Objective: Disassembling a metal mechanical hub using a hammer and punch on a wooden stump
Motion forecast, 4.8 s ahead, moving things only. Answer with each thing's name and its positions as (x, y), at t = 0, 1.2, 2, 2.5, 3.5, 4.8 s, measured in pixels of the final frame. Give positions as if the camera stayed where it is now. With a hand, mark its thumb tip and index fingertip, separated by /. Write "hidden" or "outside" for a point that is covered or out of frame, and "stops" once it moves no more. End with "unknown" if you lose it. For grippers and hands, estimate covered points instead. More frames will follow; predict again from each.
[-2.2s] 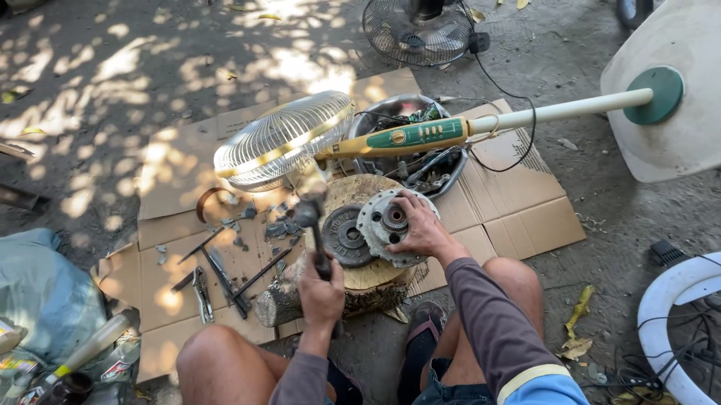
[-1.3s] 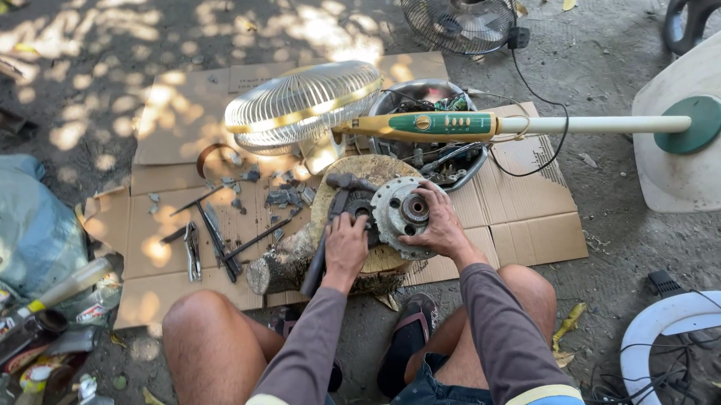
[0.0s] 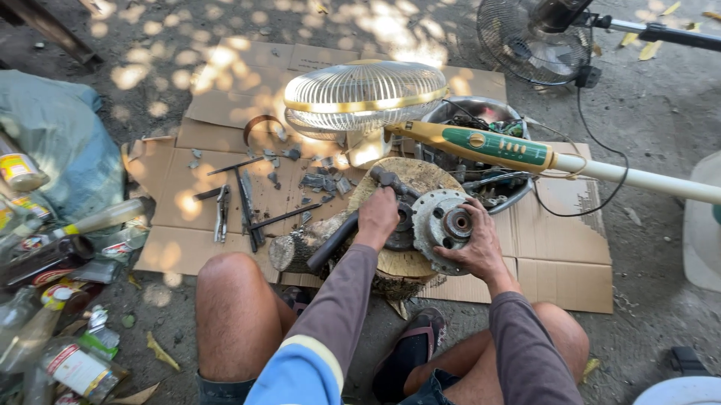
ball-peen hammer: (353, 220) (373, 212) (403, 229) (272, 181) (392, 239) (393, 239)
left hand: (391, 205)/(388, 199) (372, 251)/(357, 240) (397, 276)/(393, 270) (409, 214)/(387, 209) (390, 277)/(384, 260) (398, 273)/(393, 270)

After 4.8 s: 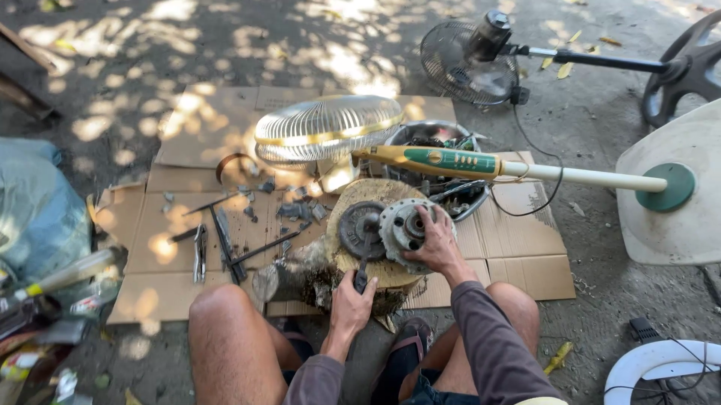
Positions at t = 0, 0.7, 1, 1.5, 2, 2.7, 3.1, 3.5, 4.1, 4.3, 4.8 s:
ball-peen hammer: (365, 250) (340, 173) (363, 216) (335, 171) (372, 250) (369, 240) (356, 191) (347, 196) (266, 188) (367, 220) (356, 250)
left hand: (373, 281)/(368, 280) (368, 223)/(356, 209) (369, 245)/(363, 242) (361, 226)/(358, 219) (375, 283)/(366, 285) (371, 276)/(367, 272) (370, 235)/(367, 228) (363, 224)/(361, 233) (362, 205)/(349, 190) (368, 245)/(367, 248) (362, 277)/(355, 277)

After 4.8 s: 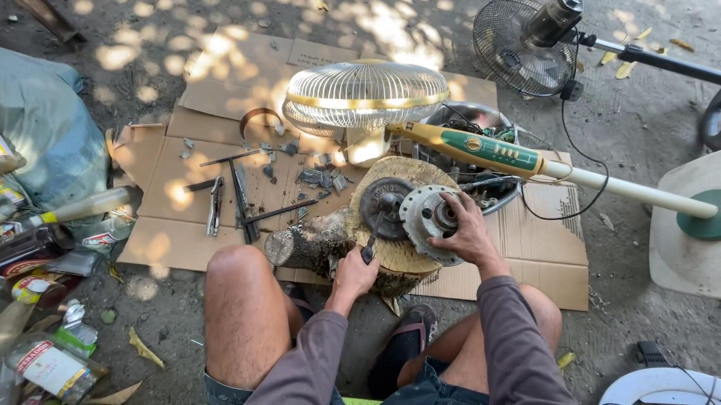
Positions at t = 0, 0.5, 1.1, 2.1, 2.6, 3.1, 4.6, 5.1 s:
ball-peen hammer: (374, 233) (376, 216) (385, 192) (380, 214) (390, 206) (390, 227) (381, 227) (228, 143)
left hand: (377, 261)/(369, 260) (390, 232)/(379, 247) (396, 213)/(395, 214) (389, 244)/(374, 234) (392, 237)/(387, 223) (387, 260)/(383, 247) (381, 258)/(380, 247) (381, 150)/(361, 121)

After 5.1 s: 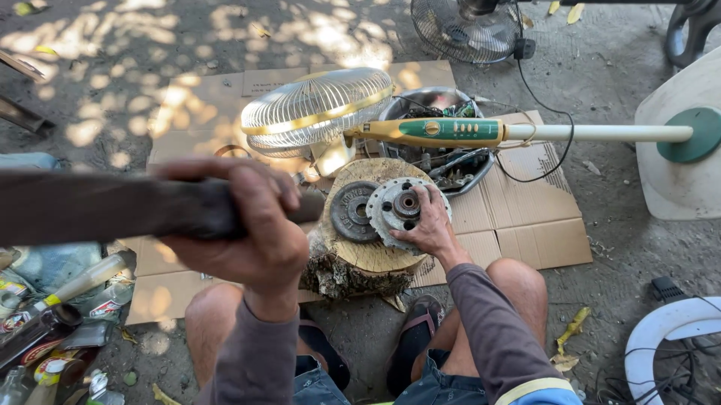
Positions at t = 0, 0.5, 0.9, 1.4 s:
ball-peen hammer: (101, 207) (356, 219) (359, 224) (123, 208)
left hand: (259, 175)/(212, 156) (354, 246)/(352, 236) (363, 257)/(362, 249) (240, 177)/(233, 157)

